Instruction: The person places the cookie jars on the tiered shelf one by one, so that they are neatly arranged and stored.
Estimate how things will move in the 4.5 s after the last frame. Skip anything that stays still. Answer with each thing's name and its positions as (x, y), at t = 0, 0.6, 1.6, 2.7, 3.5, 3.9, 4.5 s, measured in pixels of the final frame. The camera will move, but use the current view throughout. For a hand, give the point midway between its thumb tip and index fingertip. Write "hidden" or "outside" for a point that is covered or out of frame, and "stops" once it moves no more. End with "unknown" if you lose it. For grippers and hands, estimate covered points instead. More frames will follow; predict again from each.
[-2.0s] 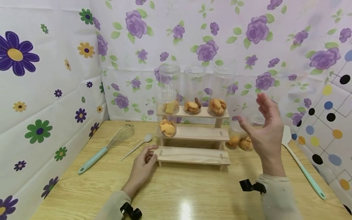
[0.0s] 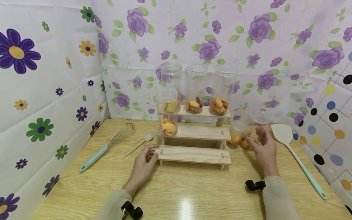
medium clear jar of golden-brown cookies: (254, 130) (256, 128) (270, 106) (217, 106) (194, 114) stops
right hand: (249, 130) (250, 127) (259, 110) (212, 109) (191, 116) (190, 117) (191, 119)

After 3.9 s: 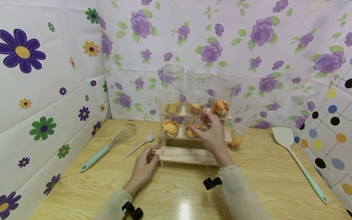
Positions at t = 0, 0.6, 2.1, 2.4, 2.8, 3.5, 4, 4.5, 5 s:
small clear jar of orange cookies: (237, 137) (237, 137) (237, 137) (237, 137) (237, 137) (237, 137) (240, 134) (245, 128) (246, 120)
right hand: (192, 118) (193, 120) (243, 120) (239, 126) (235, 131) (233, 135) (237, 132) (241, 126) (242, 119)

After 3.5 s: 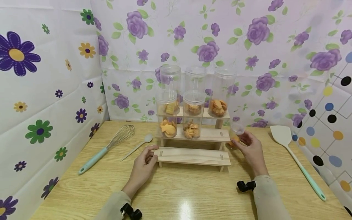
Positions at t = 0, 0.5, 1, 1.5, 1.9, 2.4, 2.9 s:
small clear jar of orange cookies: (235, 136) (238, 133) (243, 127) (244, 120) (232, 119) (223, 124) (221, 124)
right hand: (231, 134) (235, 131) (239, 125) (239, 118) (228, 119) (220, 121) (219, 121)

